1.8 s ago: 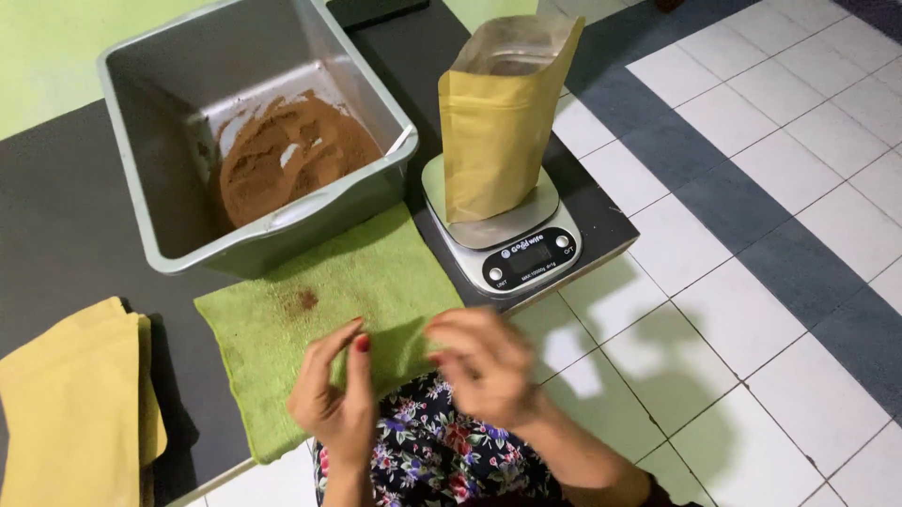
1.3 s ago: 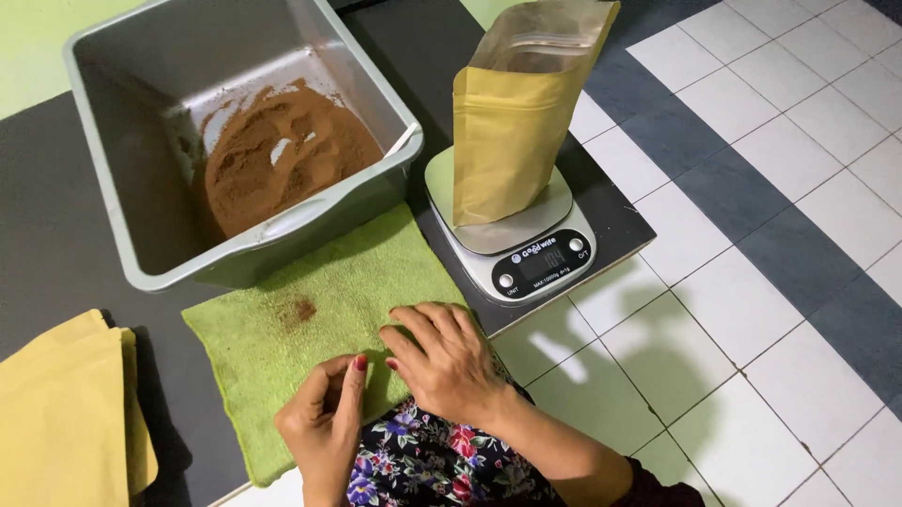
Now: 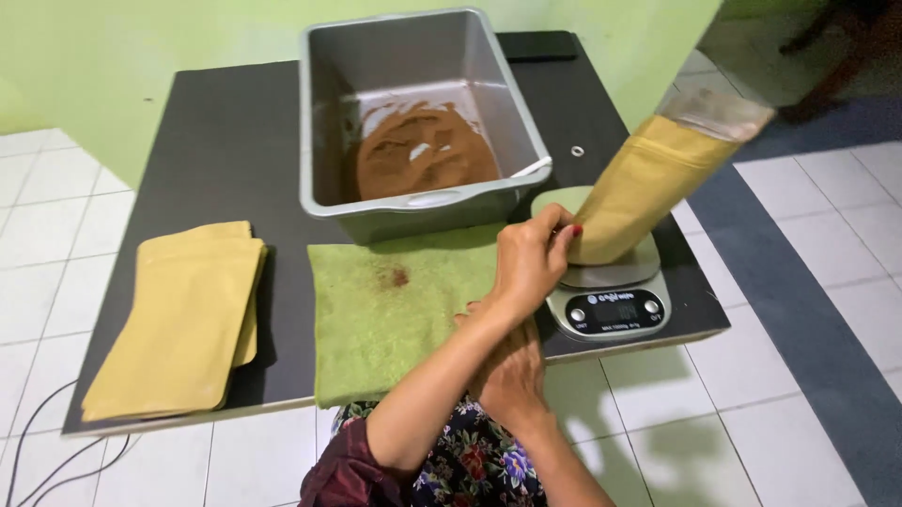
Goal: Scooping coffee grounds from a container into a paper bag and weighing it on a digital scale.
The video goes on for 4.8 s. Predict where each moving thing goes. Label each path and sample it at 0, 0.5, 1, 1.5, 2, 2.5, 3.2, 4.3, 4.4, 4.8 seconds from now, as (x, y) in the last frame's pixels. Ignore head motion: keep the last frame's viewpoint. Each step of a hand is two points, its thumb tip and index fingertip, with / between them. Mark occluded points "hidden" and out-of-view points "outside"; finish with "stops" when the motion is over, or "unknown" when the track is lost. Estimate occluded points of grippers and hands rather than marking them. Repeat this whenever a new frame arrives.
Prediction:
open yellow-brown paper pouch: (657, 176) (423, 237) (395, 255) (414, 286) (412, 274) (413, 266) (430, 269) (428, 278) (420, 276) (418, 288)
white plastic spoon: (531, 169) (531, 169) (505, 165) (470, 167) (421, 108) (425, 119) (419, 130) (413, 148) stops
left hand: (569, 233)/(570, 225) (364, 294)/(364, 285) (354, 303)/(359, 294) (349, 311)/(352, 295) (354, 311)/(354, 298) (359, 312)/(362, 304) (357, 314)/(358, 304) (368, 323)/(372, 316) (362, 322)/(369, 314) (369, 323)/(376, 309)
right hand: (461, 349)/(460, 312) (475, 342)/(474, 323) (514, 160)/(518, 160) (513, 141)/(509, 144) (471, 109)/(467, 111) (460, 129)/(456, 125) (448, 136)/(443, 137) (451, 144)/(440, 144) (454, 144)/(440, 144) (447, 141)/(441, 143)

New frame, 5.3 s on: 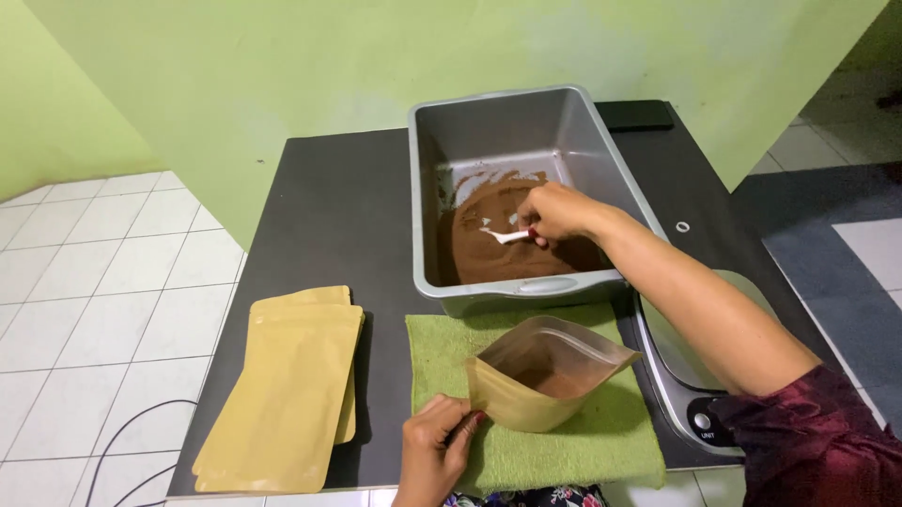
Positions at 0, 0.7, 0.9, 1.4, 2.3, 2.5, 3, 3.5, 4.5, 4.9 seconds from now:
open yellow-brown paper pouch: (545, 376) (540, 396) (540, 396) (545, 414) (543, 428) (546, 427) (538, 385) (549, 382) (547, 378) (543, 374)
white plastic spoon: (510, 237) (531, 222) (544, 205) (590, 216) (570, 342) (592, 337) (542, 209) (533, 228) (573, 190) (613, 270)
left hand: (479, 423)/(484, 407) (466, 443)/(426, 385) (457, 453)/(463, 400) (451, 433)/(525, 415) (485, 435)/(511, 415) (478, 449)/(521, 411) (465, 447)/(450, 405) (476, 441)/(464, 396) (480, 439)/(471, 398) (478, 434)/(474, 396)
right hand: (537, 232)/(528, 240) (572, 209)/(556, 220) (600, 201)/(579, 213) (655, 208)/(643, 219) (705, 312)/(657, 322) (732, 324)/(675, 328) (596, 224)/(591, 216) (577, 233)/(565, 233) (652, 191)/(617, 192) (728, 272)/(677, 274)

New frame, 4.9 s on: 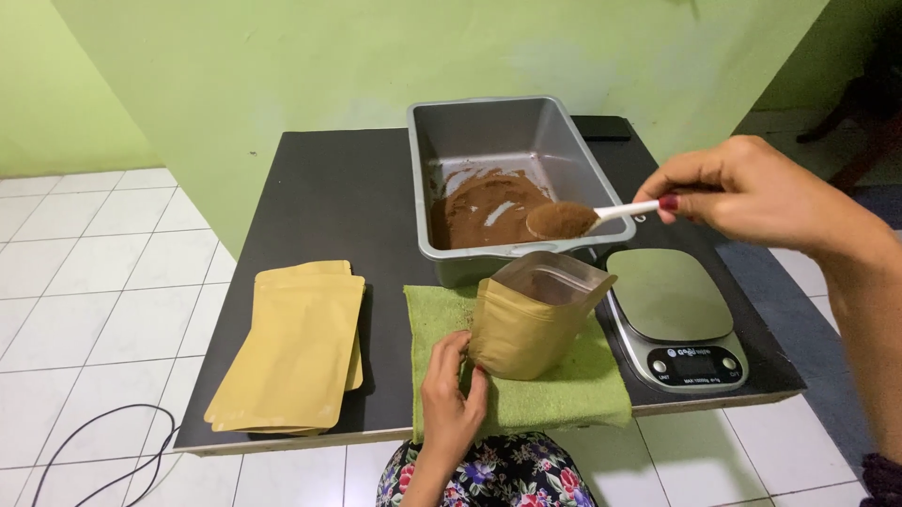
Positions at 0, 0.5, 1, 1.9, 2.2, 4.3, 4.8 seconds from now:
open yellow-brown paper pouch: (533, 318) (531, 316) (534, 312) (734, 244) stops
white plastic spoon: (595, 215) (590, 249) (702, 338) (511, 477) (513, 479) (511, 470) (511, 471)
left hand: (476, 371)/(473, 337) (478, 372)/(473, 336) (483, 360)/(483, 346) (651, 294)/(656, 288) (661, 289)/(664, 283) unknown
right hand: (678, 210)/(642, 216) (679, 244)/(643, 238) (763, 381)/(748, 349) (544, 504)/(535, 493) stops

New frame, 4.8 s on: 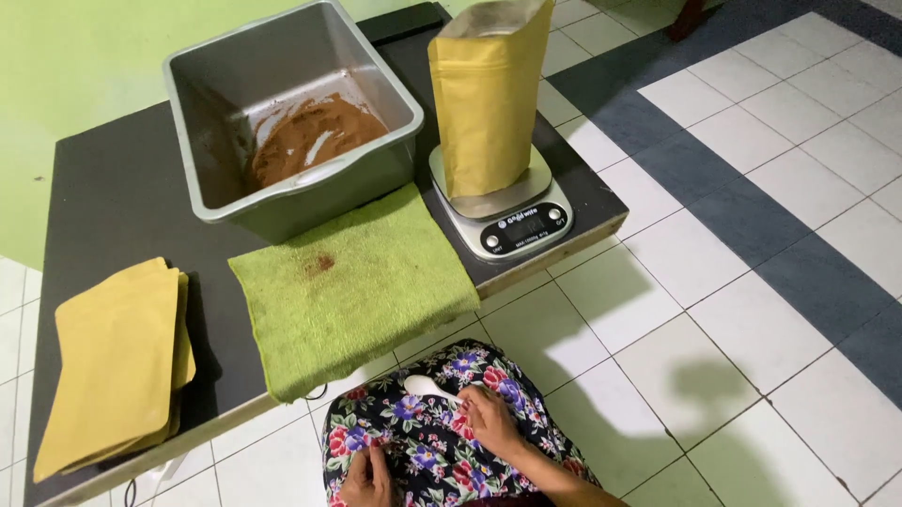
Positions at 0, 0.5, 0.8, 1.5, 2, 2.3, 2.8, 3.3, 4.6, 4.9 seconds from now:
open yellow-brown paper pouch: (488, 99) (488, 99) (488, 99) (505, 87) (497, 97) (376, 150) (306, 273) (325, 283) (242, 278) (242, 278)
white plastic spoon: (434, 390) (427, 393) (456, 392) (503, 369) (502, 365) (523, 346) (307, 100) (339, 110) (288, 112) (286, 122)
left hand: (374, 446)/(381, 455) (378, 447)/(387, 454) (374, 448)/(378, 448) (479, 172)/(457, 138) (467, 172)/(468, 163) (358, 233)/(359, 222) (294, 328)/(294, 315) (298, 335)/(302, 326) (293, 311)/(159, 299) (345, 265)/(130, 313)
right hand: (470, 401)/(458, 400) (463, 403)/(451, 404) (482, 401)/(473, 401) (523, 385)/(517, 379) (527, 379)/(520, 375) (541, 360)/(534, 352) (375, 102)/(353, 97) (364, 112)/(373, 109) (349, 92)/(337, 108) (360, 94)/(352, 116)

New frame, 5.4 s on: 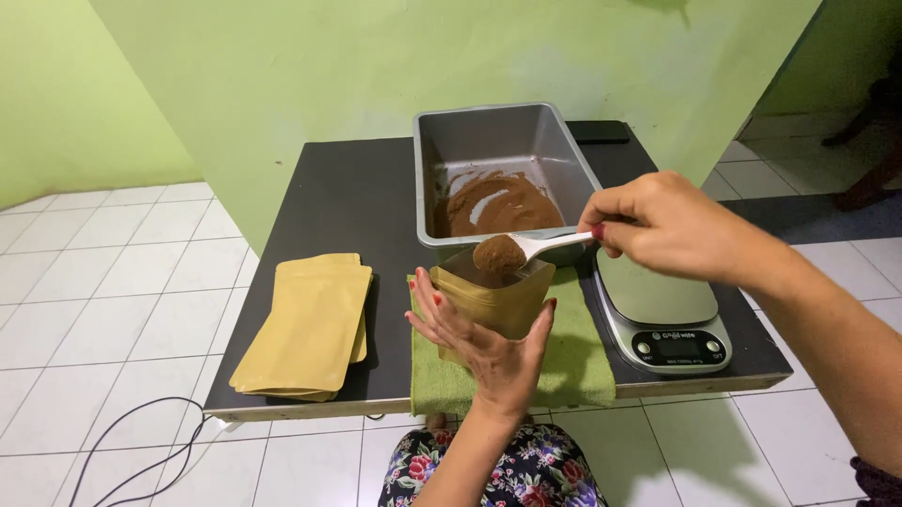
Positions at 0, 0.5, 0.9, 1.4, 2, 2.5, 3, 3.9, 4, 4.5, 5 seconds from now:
open yellow-brown paper pouch: (493, 303) (499, 304) (504, 299) (690, 215) (697, 226) stops
white plastic spoon: (530, 248) (573, 198) (623, 406) (510, 479) (509, 470) (512, 470) (516, 466) (496, 167) (491, 162) (488, 185) (473, 173)
left hand: (553, 301)/(442, 295) (538, 331)/(433, 288) (461, 310)/(465, 300) (650, 229)/(654, 224) (597, 290)/(593, 263) (509, 326)/(514, 329) (510, 328)/(513, 331) (514, 330)/(523, 328) (513, 329)/(520, 328) stops
right hand: (611, 232)/(590, 246) (677, 197)/(640, 191) (678, 425)/(662, 405) (550, 499)/(537, 487) (543, 492)/(536, 487) (546, 489)/(538, 488) (548, 485)/(541, 483) (544, 185)/(532, 175) (515, 180)/(534, 176) (517, 192)/(516, 199) (514, 172)/(502, 184)

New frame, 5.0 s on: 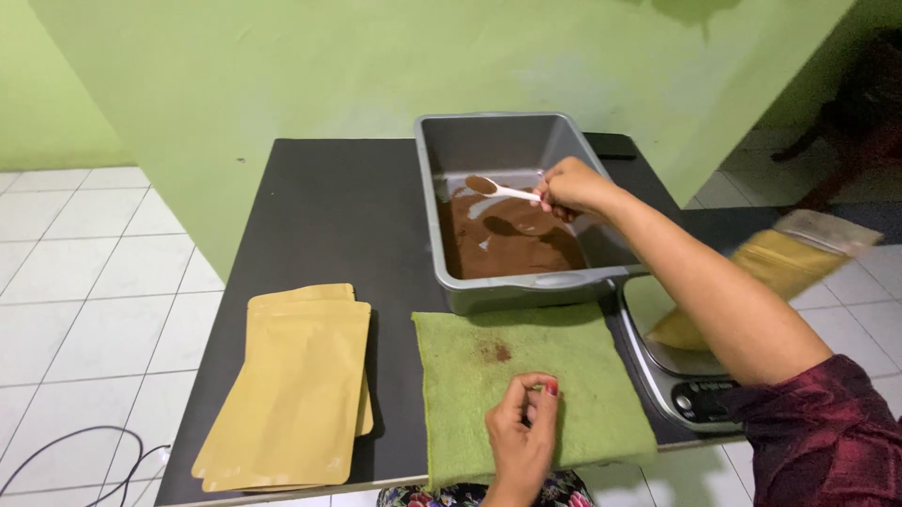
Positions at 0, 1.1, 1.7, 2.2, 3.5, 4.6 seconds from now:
white plastic spoon: (502, 190) (891, 216) outside outside outside (868, 248)
left hand: (555, 392)/(558, 385) (562, 401)/(564, 390) (561, 399)/(561, 390) (569, 401)/(569, 390) (565, 402)/(561, 391) (574, 405)/(574, 397)
right hand: (550, 193)/(535, 206) outside outside outside outside outside

